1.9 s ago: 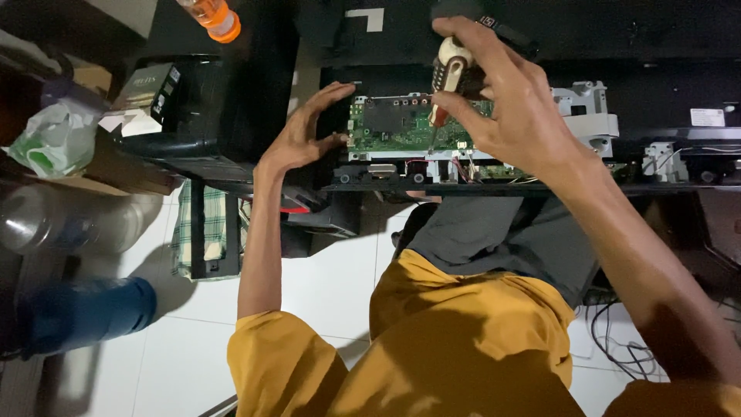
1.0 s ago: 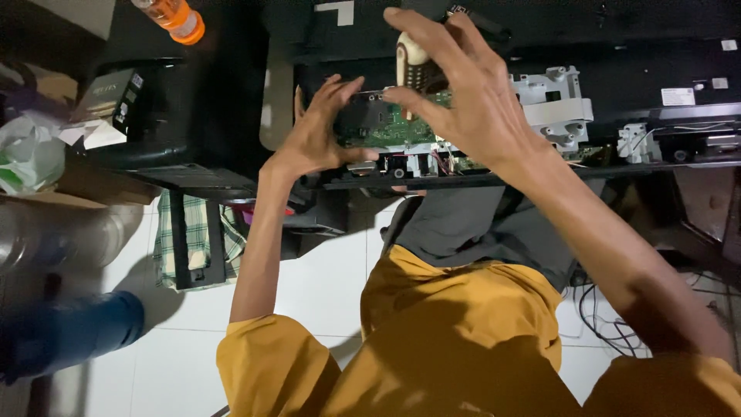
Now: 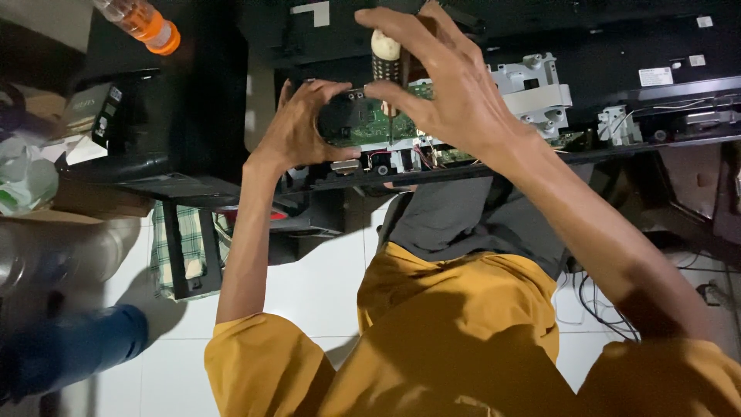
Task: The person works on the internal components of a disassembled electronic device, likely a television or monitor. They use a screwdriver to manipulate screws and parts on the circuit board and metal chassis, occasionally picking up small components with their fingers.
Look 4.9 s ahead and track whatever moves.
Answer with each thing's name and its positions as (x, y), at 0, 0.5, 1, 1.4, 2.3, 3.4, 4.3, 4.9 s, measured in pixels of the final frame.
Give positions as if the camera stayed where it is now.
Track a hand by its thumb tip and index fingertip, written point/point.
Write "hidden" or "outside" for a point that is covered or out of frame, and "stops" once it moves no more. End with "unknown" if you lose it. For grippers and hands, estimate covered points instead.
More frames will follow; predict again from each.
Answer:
cream and brown handled screwdriver: (388, 79) (379, 79) (376, 73) (406, 60) (519, 146) (570, 214) (549, 216) (537, 219)
left hand: (353, 155)/(349, 88) (353, 156)/(347, 84) (356, 155)/(351, 95) (389, 182)/(382, 153) (404, 181)/(387, 153) (412, 157)/(414, 149) (409, 156)/(407, 153) (420, 158)/(434, 155)
right hand: (369, 89)/(367, 21) (361, 94)/(357, 30) (363, 94)/(371, 9) (398, 76)/(401, 22) (529, 105)/(504, 98) (588, 176)/(546, 161) (561, 180)/(520, 166) (549, 180)/(507, 168)

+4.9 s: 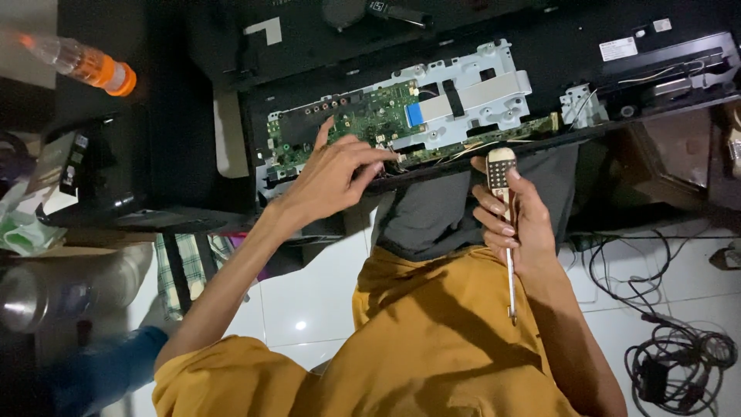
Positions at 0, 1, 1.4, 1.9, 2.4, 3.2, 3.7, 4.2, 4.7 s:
cream and brown handled screwdriver: (506, 211) (510, 210) (512, 211) (512, 210) (570, 157) (585, 64) (566, 72) (530, 81) (517, 86)
left hand: (379, 164)/(394, 159) (387, 164)/(384, 160) (381, 167)/(384, 169) (339, 122)/(353, 103) (245, 133)/(250, 136) (270, 129)/(263, 121) (270, 136)/(267, 126) (255, 144)/(262, 131) (248, 145)/(260, 131)
right hand: (512, 170)/(471, 162) (518, 172)/(478, 163) (519, 175)/(478, 165) (514, 180)/(480, 166) (551, 139)/(535, 132) (545, 54)/(526, 55) (522, 74)/(524, 59) (503, 103)/(512, 80) (489, 113)/(493, 82)

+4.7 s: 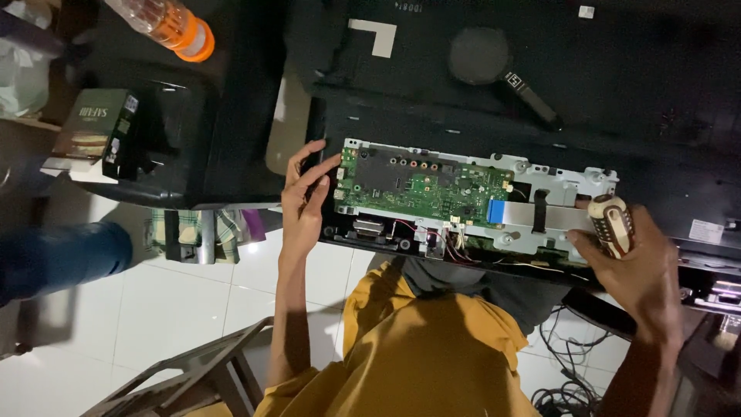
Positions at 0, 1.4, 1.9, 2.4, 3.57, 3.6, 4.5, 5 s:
cream and brown handled screwdriver: (615, 232) (657, 260) (649, 258) (643, 256) (634, 251) (633, 251) (624, 248) (618, 253)
left hand: (326, 176)/(340, 159) (328, 160)/(347, 151) (314, 169)/(349, 155) (309, 176)/(332, 180) (402, 188)/(399, 151) (406, 188)/(402, 152) (465, 198)/(468, 162) (481, 194)/(482, 166)
right hand: (573, 239)/(591, 211) (610, 249)/(648, 237) (612, 251)/(642, 250) (607, 252)/(639, 259) (606, 250)/(642, 253) (606, 250)/(641, 253) (608, 256)/(638, 242) (611, 267)/(636, 233)

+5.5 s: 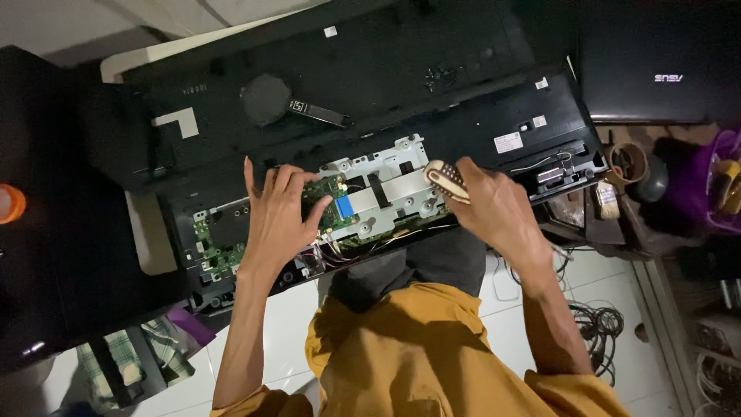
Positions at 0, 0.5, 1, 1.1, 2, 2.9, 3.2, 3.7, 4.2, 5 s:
cream and brown handled screwdriver: (453, 185) (424, 187) (440, 171) (443, 168) (456, 170) (575, 169) (565, 173) (564, 174) (565, 175) (566, 169)
white ribbon cable with blue end: (386, 193) (380, 200) (386, 161) (393, 150) (416, 153) (389, 189) stops
small black screw: hidden hidden hidden hidden hidden hidden hidden (437, 75) (438, 70) (378, 113)
left hand: (328, 197)/(316, 183) (334, 203)/(322, 182) (325, 199)/(314, 187) (327, 199)/(315, 186) (348, 185)/(350, 171) (364, 157)/(375, 150) (403, 98)/(411, 90) (423, 79)/(433, 76) (434, 72)/(434, 68) (374, 116)/(375, 110)
right hand: (449, 202)/(456, 176) (418, 200)/(415, 167) (428, 188)/(436, 159) (433, 186)/(440, 155) (443, 190)/(447, 154) (544, 177)/(570, 169) (536, 191)/(564, 186) (535, 190)/(560, 178) (540, 186)/(563, 185) (545, 179)/(561, 170)

